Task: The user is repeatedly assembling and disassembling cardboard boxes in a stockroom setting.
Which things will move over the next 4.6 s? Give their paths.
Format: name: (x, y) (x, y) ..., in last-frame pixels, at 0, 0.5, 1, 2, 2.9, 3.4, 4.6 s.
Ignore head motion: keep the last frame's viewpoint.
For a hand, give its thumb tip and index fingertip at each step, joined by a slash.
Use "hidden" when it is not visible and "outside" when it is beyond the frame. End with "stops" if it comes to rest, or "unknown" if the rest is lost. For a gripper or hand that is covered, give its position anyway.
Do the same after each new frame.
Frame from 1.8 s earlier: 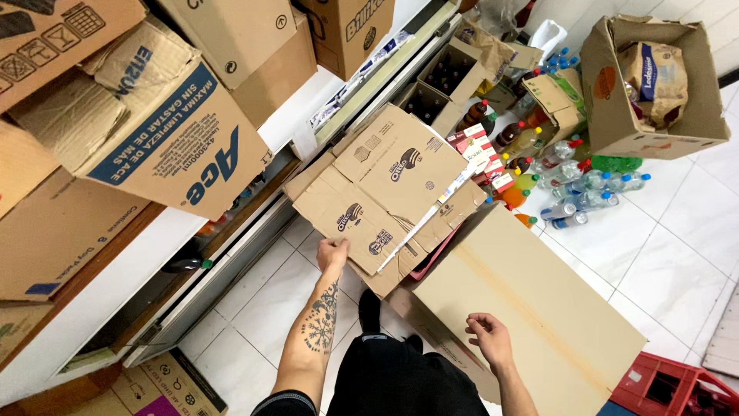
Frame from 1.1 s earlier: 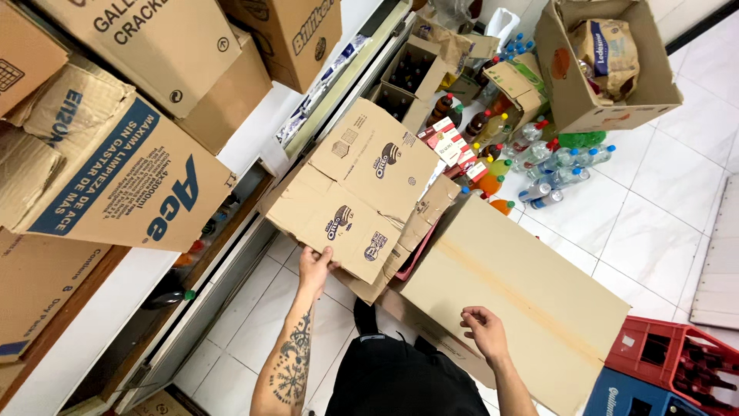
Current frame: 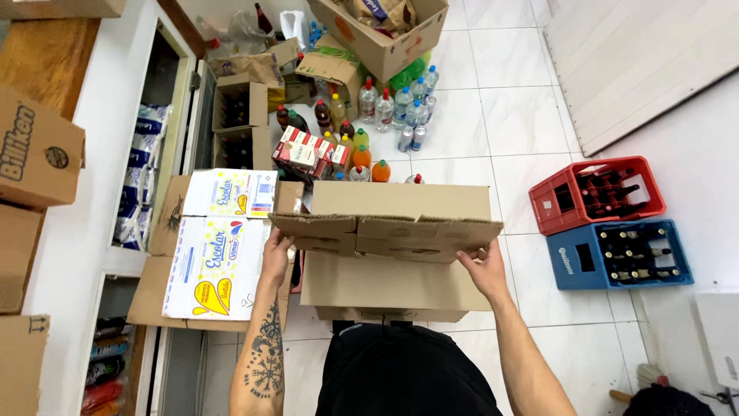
left hand: (291, 236)/(289, 218) (291, 201)/(311, 187) (335, 197)/(342, 186) (325, 213)/(352, 184) (359, 212)/(364, 180) (364, 202)/(346, 188) (354, 226)/(353, 199)
right hand: (460, 254)/(478, 232) (450, 273)/(471, 257) (444, 273)/(472, 240) (435, 276)/(448, 279) (420, 232)/(444, 226) (454, 230)/(453, 232) (429, 235)/(461, 213)

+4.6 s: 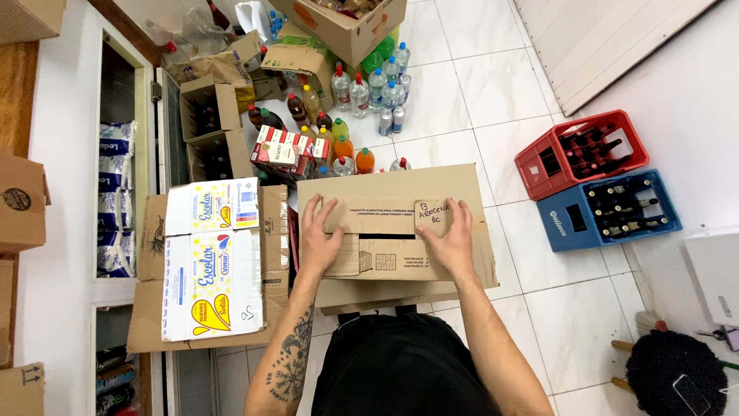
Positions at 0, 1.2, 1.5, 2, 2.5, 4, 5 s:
brown Oreo cardboard box: (387, 240) (379, 214) (386, 227) (383, 242) (376, 243) (391, 243) (383, 249)
left hand: (342, 228)/(336, 200) (302, 234)/(313, 223) (311, 249)/(323, 243) (336, 248)/(334, 237) (313, 239)/(337, 206) (357, 245)/(352, 240) (352, 248)/(352, 222)
right hand: (418, 227)/(448, 199) (429, 253)/(447, 226) (435, 267)/(449, 246) (432, 276)/(437, 257) (428, 286)/(436, 283) (444, 223)/(448, 212) (407, 236)/(443, 212)

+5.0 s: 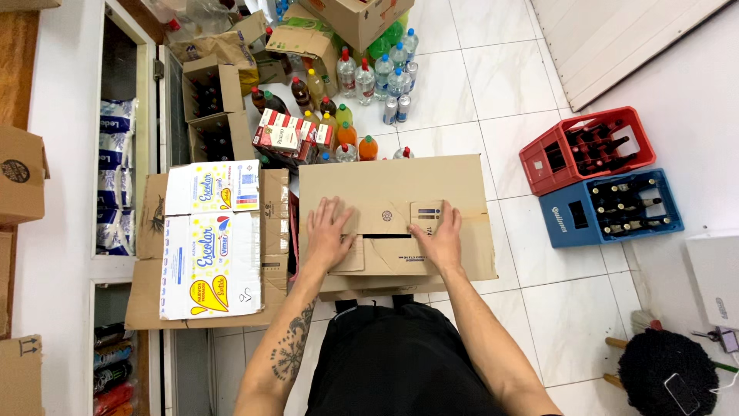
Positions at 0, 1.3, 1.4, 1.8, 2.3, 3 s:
brown Oreo cardboard box: (383, 237) (382, 222) (382, 218) (378, 219) (374, 215) (351, 211)
left hand: (353, 234)/(354, 209) (313, 206)/(322, 210) (314, 205)/(324, 205) (306, 217)/(316, 212) (304, 217)/(313, 211) (308, 240)/(287, 227)
right hand: (409, 225)/(445, 201) (443, 215)/(426, 221) (446, 210)/(425, 217) (442, 211)/(420, 216) (440, 206)/(418, 211) (412, 200)/(395, 191)

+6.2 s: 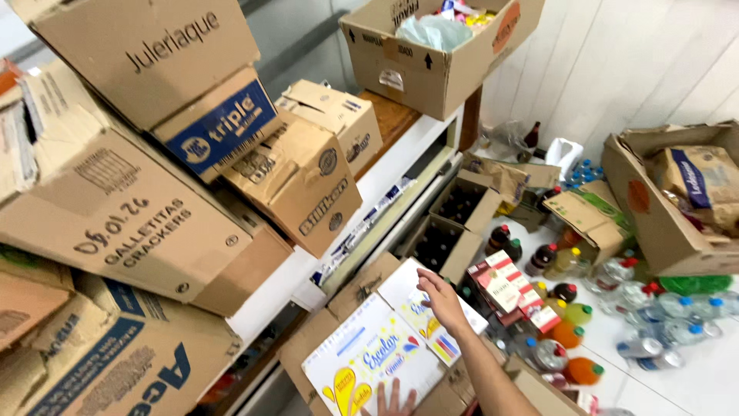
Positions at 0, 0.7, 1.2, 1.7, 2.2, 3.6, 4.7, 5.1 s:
white Escolar cardboard box: (387, 347) (384, 338) outside outside outside outside outside outside
left hand: (415, 407)/(416, 380) (377, 407)/(384, 390) outside outside outside outside outside outside
right hand: (422, 278)/(416, 270) outside outside outside outside outside outside outside

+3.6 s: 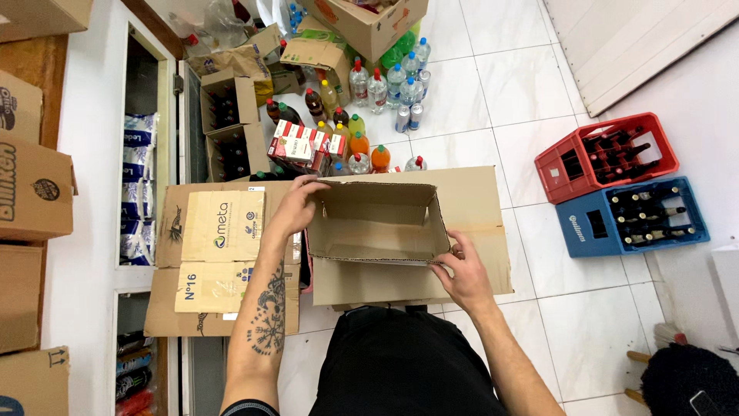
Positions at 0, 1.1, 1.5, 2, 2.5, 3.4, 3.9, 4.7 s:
white Escolar cardboard box: (378, 222) (396, 232) (396, 236) (405, 241) (408, 242) (382, 232) (383, 238) (384, 242)
left hand: (311, 207)/(327, 191) (345, 229)/(354, 200) (362, 219)/(362, 213) (372, 245)/(378, 240) (378, 239)/(357, 227) (306, 242)/(322, 235) (331, 232)/(338, 222) (324, 230)/(339, 204)
right hand: (433, 263)/(437, 260) (421, 226)/(449, 213) (433, 217)/(452, 208) (457, 216)/(467, 209) (436, 224)/(471, 210) (427, 256)/(444, 239) (425, 259)/(428, 233) (435, 285)/(443, 278)

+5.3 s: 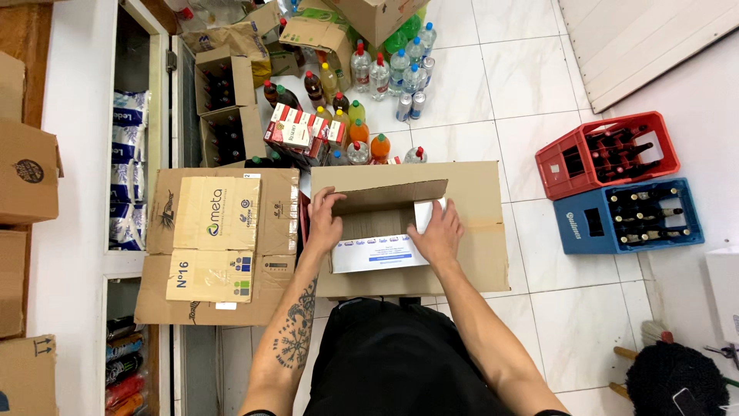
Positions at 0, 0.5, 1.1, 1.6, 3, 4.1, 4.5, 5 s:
white Escolar cardboard box: (381, 226) (389, 236) (394, 236) (391, 233) (403, 236) (615, 173) (591, 100) outside
left hand: (335, 222)/(345, 199) (352, 215)/(356, 210) (355, 232)/(359, 225) (351, 232)/(358, 221) (419, 272)/(385, 264) (593, 226)/(557, 199) (575, 151)/(538, 135) (505, 50)/(472, 49)
right hand: (410, 228)/(435, 202) (434, 214)/(442, 206) (465, 212)/(460, 205) (418, 226)/(435, 214) (451, 258)/(470, 233) (660, 229)/(644, 205) (640, 146)/(622, 128) (573, 20)/(545, 12)

